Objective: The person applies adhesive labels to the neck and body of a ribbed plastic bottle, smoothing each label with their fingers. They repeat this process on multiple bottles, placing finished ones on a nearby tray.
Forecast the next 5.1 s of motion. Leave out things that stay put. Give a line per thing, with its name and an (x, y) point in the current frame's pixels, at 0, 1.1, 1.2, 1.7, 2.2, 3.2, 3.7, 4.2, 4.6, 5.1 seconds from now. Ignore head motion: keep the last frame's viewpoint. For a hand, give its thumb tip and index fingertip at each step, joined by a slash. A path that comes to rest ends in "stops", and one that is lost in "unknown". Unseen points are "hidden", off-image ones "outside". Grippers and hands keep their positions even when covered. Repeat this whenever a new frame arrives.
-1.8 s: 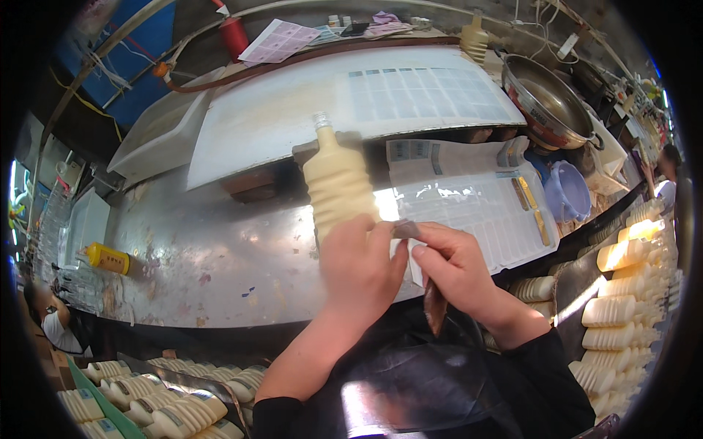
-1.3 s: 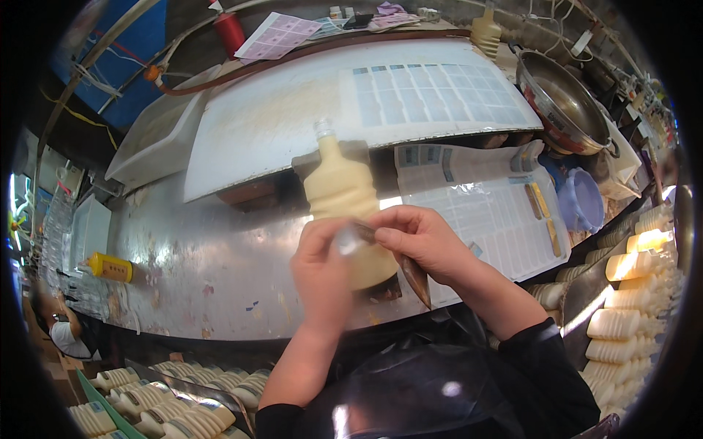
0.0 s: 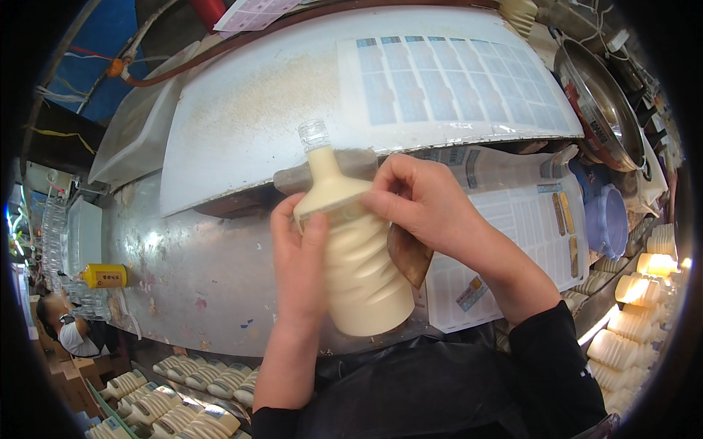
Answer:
left hand: (313, 211)/(308, 195) (322, 207)/(305, 193) (324, 206)/(306, 193) (329, 206)/(307, 192) (321, 209)/(305, 192) stops
right hand: (370, 195)/(380, 198) (368, 190)/(368, 184) (365, 199)/(368, 189) (365, 200)/(367, 187) (371, 192)/(367, 187) (363, 198)/(371, 189) (359, 203)/(372, 189) (360, 204)/(372, 190) (371, 189)/(369, 182) (376, 189)/(366, 186)

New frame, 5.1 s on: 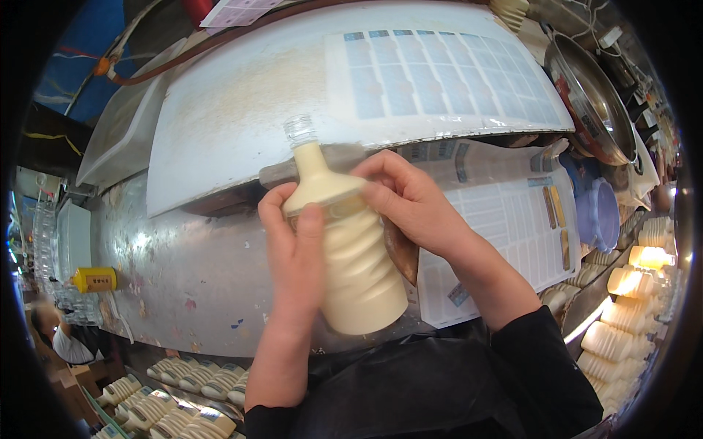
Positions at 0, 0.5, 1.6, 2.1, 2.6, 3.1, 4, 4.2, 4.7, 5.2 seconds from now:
brown scraper card: (402, 250) (394, 254) (396, 256) (394, 258) (391, 260) (378, 170) (413, 230) (394, 259) (384, 268) (386, 269)
left hand: (308, 204)/(295, 189) (306, 205)/(294, 189) (314, 202)/(299, 188) (311, 204)/(299, 188) (306, 205)/(298, 188) (295, 208)/(296, 188) (292, 218)/(301, 191) (286, 215)/(294, 189) (302, 204)/(301, 191) (279, 202)/(297, 188)
right hand: (363, 185)/(353, 182) (353, 195)/(352, 183) (349, 201)/(357, 182) (346, 202)/(357, 184) (345, 204)/(357, 184) (380, 161)/(372, 144) (385, 198)/(379, 170) (356, 198)/(361, 175) (332, 209)/(358, 178) (332, 211)/(361, 179)

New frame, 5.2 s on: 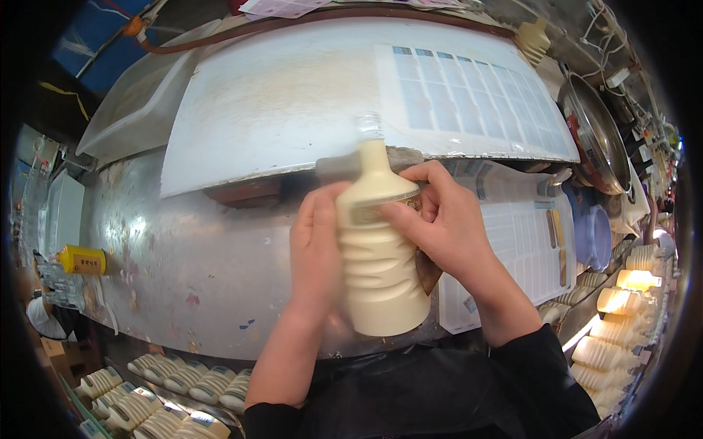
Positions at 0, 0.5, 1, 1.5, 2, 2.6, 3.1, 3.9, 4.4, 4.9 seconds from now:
brown scraper card: (428, 270) (427, 271) (427, 269) (430, 266) (439, 261) (432, 264) (436, 261) (429, 265) (400, 204) (356, 233)
left hand: (328, 195)/(341, 185) (364, 205)/(352, 192) (355, 205)/(346, 189) (362, 204)/(352, 192) (352, 202)/(349, 193) (334, 204)/(336, 187) (338, 210)/(341, 195) (351, 197)/(345, 189) (341, 198)/(343, 190) (308, 208)/(339, 199)
right hand: (386, 210)/(407, 184) (381, 207)/(411, 183) (382, 207)/(410, 184) (383, 204)/(412, 183) (396, 195)/(411, 184) (391, 197)/(411, 184) (398, 196)/(413, 184) (390, 196)/(410, 184) (426, 220)/(425, 201) (378, 287)/(356, 259)

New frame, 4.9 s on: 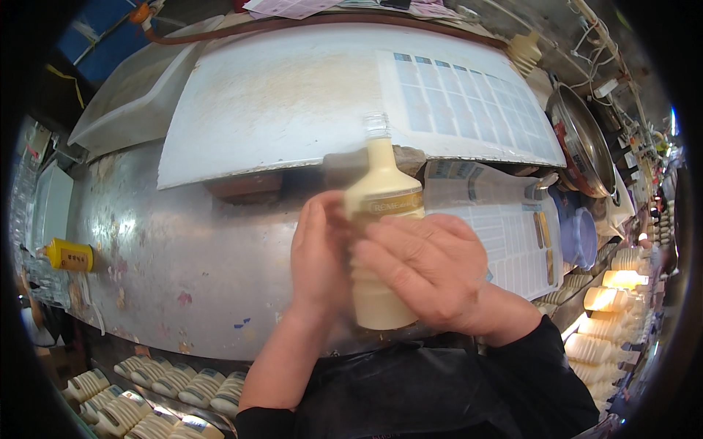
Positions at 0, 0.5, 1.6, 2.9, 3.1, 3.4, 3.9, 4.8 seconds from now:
cream ribbed bottle: (384, 236) (385, 238) (389, 237) (380, 238) (385, 236) (387, 236) (375, 272) (387, 234)
gold label strip: (389, 204) hidden (384, 204) (373, 203) (377, 203) (382, 202) (380, 204) (375, 206)
brown scraper card: (366, 224) (373, 207) (418, 162) (378, 157) (389, 157) (422, 157) (343, 146) (413, 166)
left hand: (312, 202)/(341, 194) (322, 204)/(345, 193) (369, 206)/(349, 185) (349, 198)/(353, 184) (372, 200)/(353, 186) (351, 197)/(350, 187) (333, 200)/(348, 184) (400, 266)/(356, 198)
right hand: (386, 277)/(367, 249) (395, 220)/(385, 191) (426, 165)/(428, 130) (392, 163)/(389, 125) (406, 162)/(404, 123) (428, 162)/(431, 123) (359, 174)/(354, 134) (422, 167)/(425, 130)

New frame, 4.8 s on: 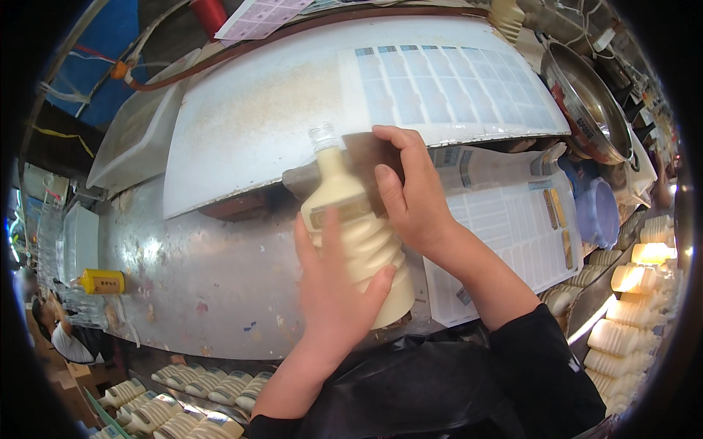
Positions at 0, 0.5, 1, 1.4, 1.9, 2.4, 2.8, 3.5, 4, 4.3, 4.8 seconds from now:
cream ribbed bottle: (357, 238) (356, 237) (353, 238) (358, 240) (355, 237) (360, 220) (358, 238) (355, 239) (356, 237) (359, 240) (354, 243)
brown scraper card: (370, 167) (370, 155) (380, 158) (375, 179) (336, 238) (360, 210) (378, 190) (364, 158) (385, 158) (361, 167) (334, 163)
left hand: (378, 268)/(318, 208) (375, 270)/(295, 210) (369, 264)/(297, 209) (334, 215)/(320, 196) (301, 211)/(316, 195) (283, 223)/(315, 199) (368, 260)/(318, 203) (374, 271)/(312, 211) (369, 264)/(304, 215) (377, 262)/(326, 214) (385, 261)/(320, 212)
right hand: (380, 166)/(377, 127) (380, 161)/(377, 123) (392, 160)/(388, 118) (389, 177)/(388, 136) (366, 266)/(344, 247) (318, 276)/(291, 251) (386, 187)/(398, 166) (374, 159)/(386, 130) (395, 158)/(404, 136) (369, 167)/(373, 127) (333, 168)/(331, 133)

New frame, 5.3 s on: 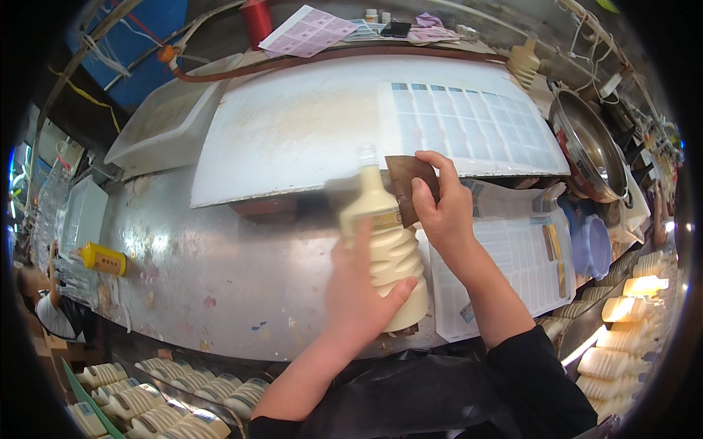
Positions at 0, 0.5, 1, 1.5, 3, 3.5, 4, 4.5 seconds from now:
cream ribbed bottle: (386, 250) (380, 250) (378, 228) (377, 252) stops
gold label strip: (381, 221) (372, 216) (371, 217) (370, 218) (366, 220) (363, 219) (365, 214) (368, 223)
brown scraper card: (410, 184) (406, 188) (420, 192) (434, 195) (494, 180) (625, 163) hidden hidden
translucent white cover sheet: (464, 122) (464, 122) (464, 122) (464, 122) (494, 108) (597, 113) (621, 146) (639, 204)
left hand: (402, 281)/(353, 217) (394, 275)/(334, 214) (385, 257)/(328, 215) (390, 275)/(335, 216) (386, 279)/(327, 222) (382, 277)/(325, 218) (379, 275)/(325, 217) (383, 282)/(324, 222)
right hand: (415, 182)/(419, 155) (417, 191)/(420, 165) (335, 260)/(334, 248) (442, 192)/(436, 180) (492, 145)/(495, 142) (633, 135)/(626, 125) (635, 159)/(629, 158) (594, 146)/(593, 156)

